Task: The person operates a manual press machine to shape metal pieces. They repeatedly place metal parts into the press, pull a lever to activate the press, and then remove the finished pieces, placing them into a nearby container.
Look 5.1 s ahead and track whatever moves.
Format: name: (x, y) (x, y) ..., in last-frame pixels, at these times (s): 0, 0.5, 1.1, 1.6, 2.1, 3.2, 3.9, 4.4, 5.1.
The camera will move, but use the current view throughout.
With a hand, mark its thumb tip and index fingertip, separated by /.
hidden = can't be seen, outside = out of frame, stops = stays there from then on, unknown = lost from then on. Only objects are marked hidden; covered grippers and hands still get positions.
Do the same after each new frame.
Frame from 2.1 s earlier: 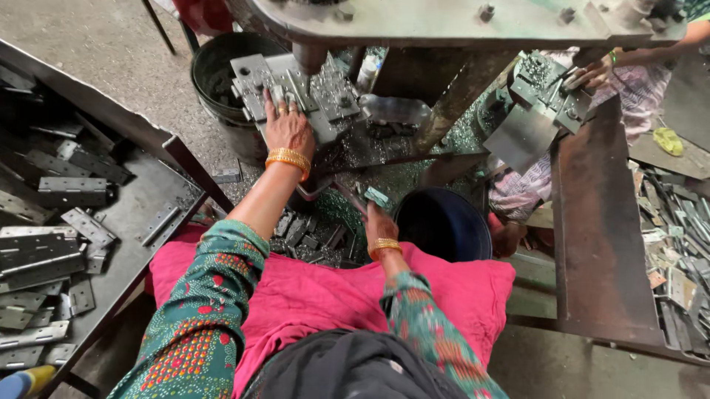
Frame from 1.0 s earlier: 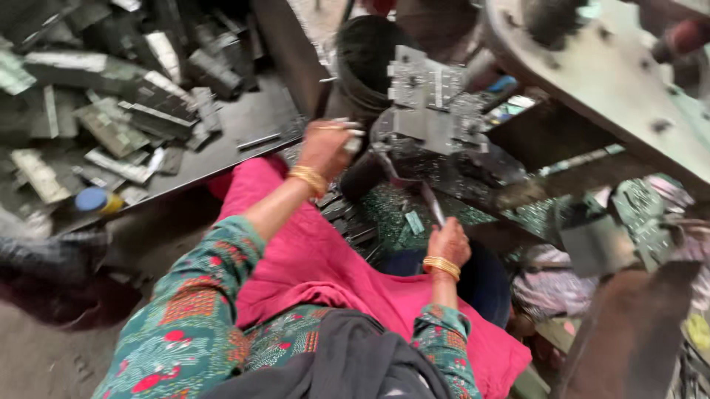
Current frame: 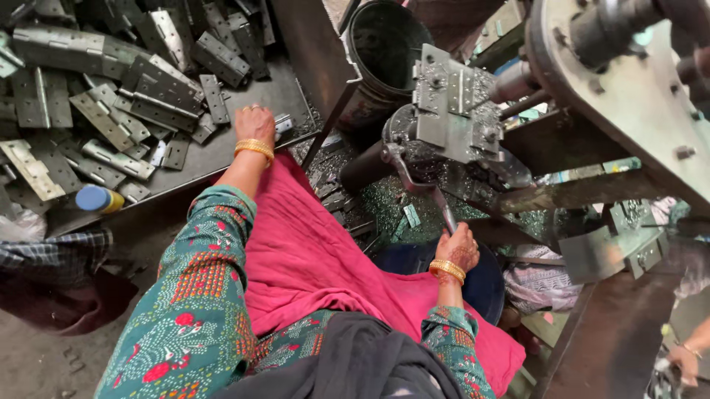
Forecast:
bent metal press lever: (442, 204) (438, 206) (438, 208) (425, 211) (420, 217) (422, 212) (422, 212) (442, 204) (444, 205)
steel butt hinge: (272, 124) (384, 148) (446, 133) (446, 126) (448, 122) (446, 106) (445, 99) (471, 129) (447, 141)
left hand: (264, 121)/(264, 118) (379, 154)/(386, 129) (445, 150)/(438, 139) (441, 146)/(437, 131) (436, 144)/(436, 131) (440, 126)/(435, 118) (437, 121)/(438, 106) (465, 151)/(477, 141) (443, 157)/(437, 147)
right hand: (444, 233)/(457, 230) (442, 236)/(457, 233) (449, 233)/(456, 232) (428, 240)/(436, 239) (426, 244)/(433, 237) (426, 239)/(436, 234) (430, 241)/(438, 239) (455, 226)/(457, 227) (456, 229)/(459, 229)

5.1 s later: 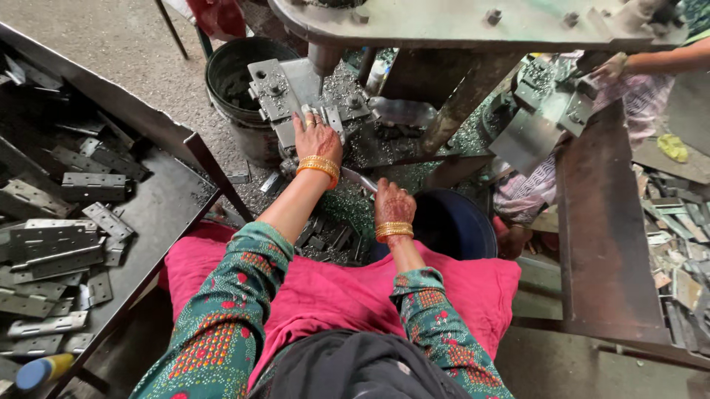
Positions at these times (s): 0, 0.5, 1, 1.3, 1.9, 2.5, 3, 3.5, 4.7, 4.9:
bent metal press lever: (358, 178) (355, 181) (357, 180) (357, 183) (356, 184) (356, 187) (358, 189) (359, 193) stops
steel butt hinge: (323, 123) (316, 115) (318, 114) (316, 115) (313, 113) (311, 116) (311, 109) (305, 103) (299, 90) (298, 84)
left hand: (329, 139)/(322, 133) (324, 126)/(314, 120) (324, 118)/(313, 111) (321, 122)/(312, 117) (330, 138)/(315, 123) (319, 127)/(308, 109) (318, 124)/(312, 113) (313, 121)/(309, 111) (308, 117)/(303, 101) (305, 111)/(300, 98)
right hand: (381, 192)/(385, 191) (383, 195)/(384, 191) (381, 194)/(385, 192) (381, 195)/(384, 193) (383, 197)/(385, 192) (375, 208)/(382, 204) (375, 211)/(383, 205) stops

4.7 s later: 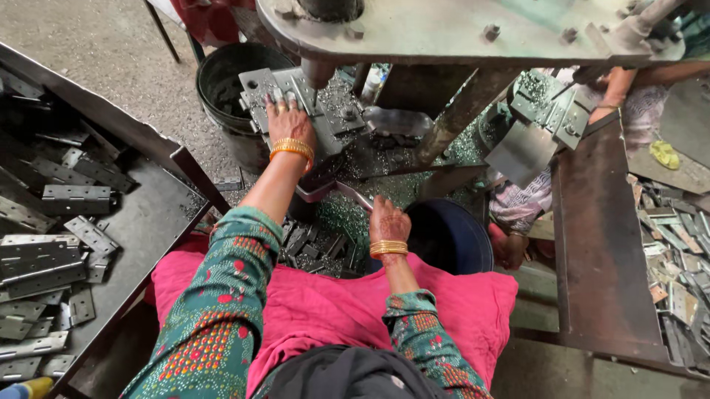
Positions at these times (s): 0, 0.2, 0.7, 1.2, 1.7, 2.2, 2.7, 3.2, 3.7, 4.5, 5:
bent metal press lever: (352, 193) (350, 197) (353, 199) (363, 197) (359, 187) (365, 183) (361, 186) (360, 192) (351, 190) stops
steel butt hinge: (294, 94) (293, 88) (294, 87) (293, 92) (293, 92) (293, 92) (293, 92) (293, 92) (293, 92) (280, 80) (282, 74)
steel butt hinge: (40, 269) (40, 269) (40, 269) (40, 269) (40, 269) (55, 240) (117, 258) (267, 180) (309, 136) (300, 120) (301, 111)
left hand: (304, 121)/(298, 104) (300, 115)/(295, 102) (304, 114)/(300, 105) (297, 150)/(294, 131) (134, 260)/(116, 260) (86, 232)/(74, 222) (131, 248)/(119, 242) (269, 177)/(257, 156) (320, 153)/(314, 145) (304, 133)/(296, 124) (310, 129)/(304, 116)
right hand: (372, 216)/(379, 210) (370, 219)/(377, 212) (373, 219)/(379, 208) (381, 213)/(382, 211) (378, 209)/(387, 200) (383, 206)/(392, 200) (379, 207)/(388, 197) (377, 211)/(386, 203) (369, 210)/(378, 200) (373, 210)/(374, 208) (370, 217)/(375, 214)

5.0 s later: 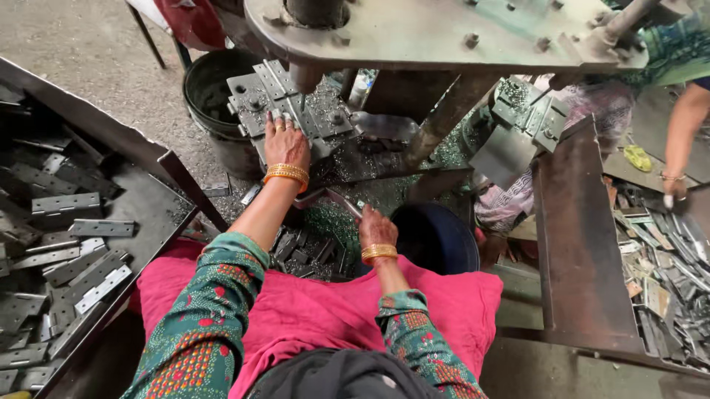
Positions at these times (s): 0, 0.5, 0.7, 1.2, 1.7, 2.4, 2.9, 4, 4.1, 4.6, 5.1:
bent metal press lever: (342, 199) (344, 196) (348, 209) (342, 206) (398, 197) (344, 195) (341, 203) (340, 207) (338, 204) (341, 206) (344, 204)
steel butt hinge: (293, 116) (288, 105) (290, 107) (283, 95) (360, 131) (298, 144) (294, 134) (291, 120) (286, 115) (281, 109) (281, 94)
left hand: (301, 134)/(295, 122) (296, 120)/(289, 107) (296, 129)/(293, 113) (287, 124)/(284, 108) (367, 159)/(368, 148) (309, 164)/(303, 159) (305, 141)/(294, 128) (297, 132)/(291, 120) (296, 140)/(292, 131) (292, 130)/(290, 122) (294, 122)/(289, 111)
right hand: (360, 222)/(365, 219) (367, 218)/(369, 212) (362, 231)/(365, 220) (361, 234)/(362, 224) (412, 215)/(415, 212) (368, 206)/(370, 202) (360, 223)/(366, 215) (357, 228)/(364, 217) (358, 227)/(364, 223) (364, 232)/(366, 226) (367, 222)/(367, 224)

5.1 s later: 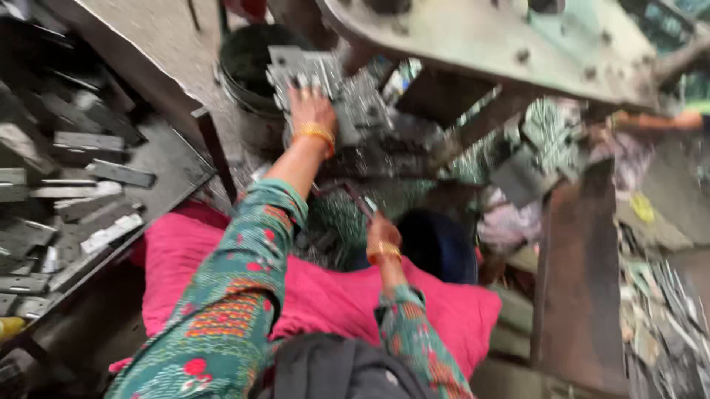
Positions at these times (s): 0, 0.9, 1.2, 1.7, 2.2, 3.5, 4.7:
bent metal press lever: (357, 196) (364, 189) (367, 184) (370, 184) (374, 186) (370, 186) (360, 193)
steel butt hinge: hidden hidden hidden (121, 196) (141, 202) (141, 198) (333, 113)
left hand: (326, 107)/(322, 95) (261, 148)/(260, 148) (102, 203)/(79, 180) (127, 188)/(123, 185) (136, 196)/(132, 198) (149, 214)/(133, 200) (339, 124)/(330, 114)
right hand: (376, 217)/(376, 220) (380, 214)/(390, 207) (382, 210)/(394, 202) (383, 211)/(394, 202) (390, 212)/(402, 210) (383, 211)/(393, 203) (375, 216)/(382, 216)

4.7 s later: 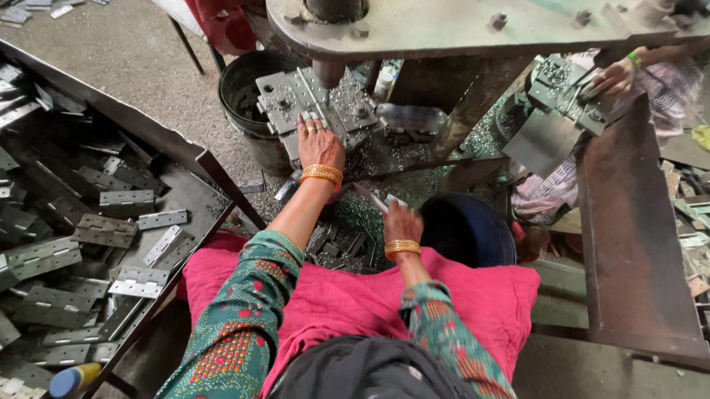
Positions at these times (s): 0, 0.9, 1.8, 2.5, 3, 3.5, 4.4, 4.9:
steel butt hinge: (322, 122) (314, 113) (308, 92) (331, 111) (322, 135) (322, 128) stops
left hand: (329, 132)/(320, 124) (320, 131)/(317, 126) (316, 119)/(312, 111) (339, 128)/(340, 113) (331, 146)/(325, 133) (334, 144)/(319, 129) (324, 138)/(319, 131) (330, 142)/(320, 136)
right hand: (387, 215)/(394, 212) (387, 213)/(391, 206) (388, 223)/(390, 213) (386, 196)/(389, 195) (392, 193)/(393, 192) (392, 200)/(393, 195) stops

